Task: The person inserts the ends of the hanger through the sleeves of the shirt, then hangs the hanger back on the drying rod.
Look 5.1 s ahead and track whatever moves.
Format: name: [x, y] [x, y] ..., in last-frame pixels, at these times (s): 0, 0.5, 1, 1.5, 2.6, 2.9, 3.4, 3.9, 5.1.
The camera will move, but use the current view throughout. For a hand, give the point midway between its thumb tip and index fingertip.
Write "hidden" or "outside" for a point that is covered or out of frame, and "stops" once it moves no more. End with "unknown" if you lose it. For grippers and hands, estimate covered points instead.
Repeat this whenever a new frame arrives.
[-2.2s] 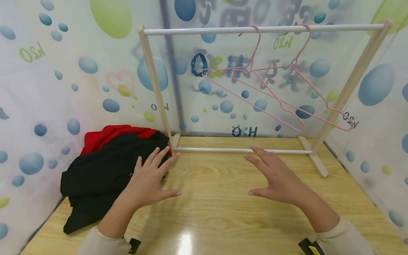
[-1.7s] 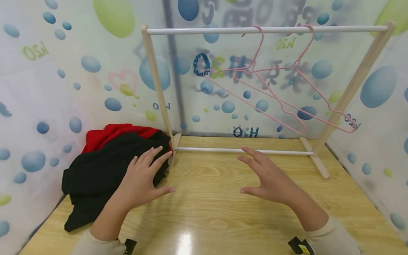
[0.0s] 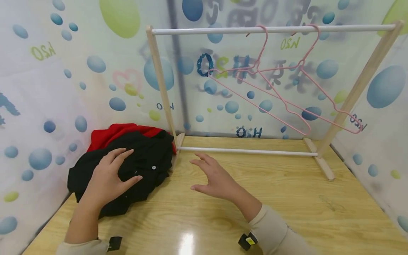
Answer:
black shirt: [124, 170] [124, 170] [124, 170] [124, 170] [122, 174] [124, 175] [127, 174] [135, 173] [163, 180]
left hand: [133, 166] [115, 167] [97, 171] [73, 169] [92, 179] [98, 181] [99, 180] [106, 176] [130, 183]
right hand: [188, 174] [174, 168] [163, 162] [161, 157] [153, 163] [153, 165] [158, 161] [168, 160] [200, 159]

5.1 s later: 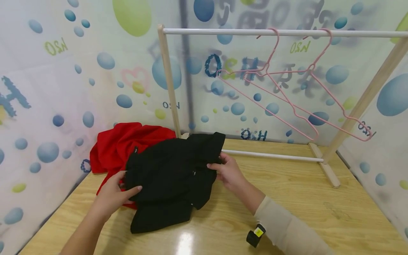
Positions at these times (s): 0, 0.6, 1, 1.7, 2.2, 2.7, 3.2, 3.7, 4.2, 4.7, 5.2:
black shirt: [174, 179] [185, 180] [191, 180] [209, 173] [227, 169] [240, 167] [239, 168] [236, 167] [237, 167] [241, 169] [244, 171]
left hand: [135, 180] [161, 184] [177, 195] [180, 183] [193, 174] [203, 163] [203, 161] [202, 166] [208, 164] [236, 169] [246, 169]
right hand: [205, 159] [214, 161] [218, 163] [233, 162] [249, 160] [262, 163] [260, 163] [258, 165] [265, 164] [278, 167] [276, 155]

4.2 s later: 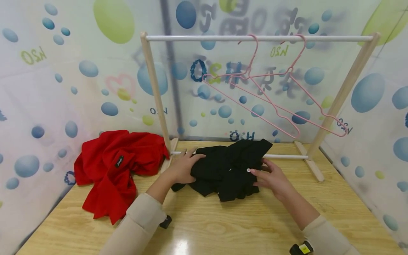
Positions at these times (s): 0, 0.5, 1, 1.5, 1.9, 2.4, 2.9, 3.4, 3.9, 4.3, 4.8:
black shirt: [226, 169] [229, 170] [232, 172] [231, 171] [231, 170] [223, 176] [222, 180] [225, 181] [229, 180] [230, 178] [222, 167]
left hand: [198, 168] [225, 171] [234, 169] [220, 158] [199, 149] [174, 147] [170, 161] [193, 159] [194, 162] [186, 155] [171, 138]
right hand: [252, 164] [265, 166] [263, 155] [262, 154] [266, 148] [248, 154] [257, 169] [264, 193] [275, 182] [287, 166] [282, 145]

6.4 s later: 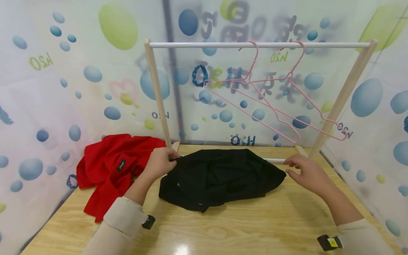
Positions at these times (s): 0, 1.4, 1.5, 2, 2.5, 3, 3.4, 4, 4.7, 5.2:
pink wire hanger: [289, 97] [289, 97] [290, 97] [290, 97] [302, 90] [312, 102] [312, 114] [308, 134] [307, 154] [305, 162]
right hand: [282, 168] [314, 111] [312, 110] [313, 108] [325, 104] [336, 116] [339, 128] [333, 149] [338, 172] [337, 180]

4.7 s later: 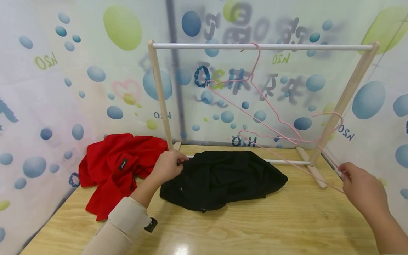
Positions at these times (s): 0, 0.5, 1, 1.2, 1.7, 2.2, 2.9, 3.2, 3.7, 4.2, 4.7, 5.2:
black shirt: [220, 179] [220, 178] [220, 177] [220, 177] [223, 178] [219, 169] [218, 175] [218, 176] [215, 176] [217, 174] [226, 172] [229, 173]
pink wire hanger: [309, 156] [306, 163] [288, 172] [275, 176] [249, 180] [240, 166] [227, 169] [226, 169] [225, 164] [225, 154] [219, 147] [219, 152]
left hand: [181, 162] [183, 160] [185, 155] [187, 154] [198, 158] [213, 165] [210, 151] [205, 149] [202, 145] [200, 138] [197, 137] [195, 140]
right hand: [339, 174] [339, 182] [319, 188] [306, 193] [273, 204] [257, 190] [254, 188] [252, 188] [270, 170] [275, 168] [298, 151] [306, 151]

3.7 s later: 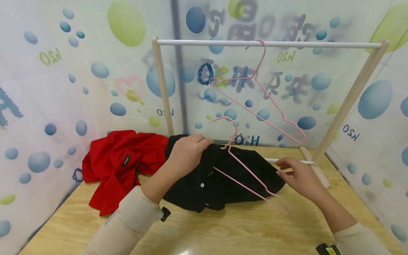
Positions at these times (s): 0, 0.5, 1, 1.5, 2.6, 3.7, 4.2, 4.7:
black shirt: [218, 174] [220, 172] [229, 170] [232, 171] [232, 178] [239, 181] stops
pink wire hanger: [228, 162] [228, 152] [223, 146] [222, 151] [227, 152] [228, 154] [235, 153] [239, 155]
left hand: [205, 144] [203, 136] [201, 135] [198, 138] [205, 147] [204, 149] stops
right hand: [273, 170] [278, 167] [303, 151] [310, 151] [247, 176] [266, 155] [269, 154] [273, 160]

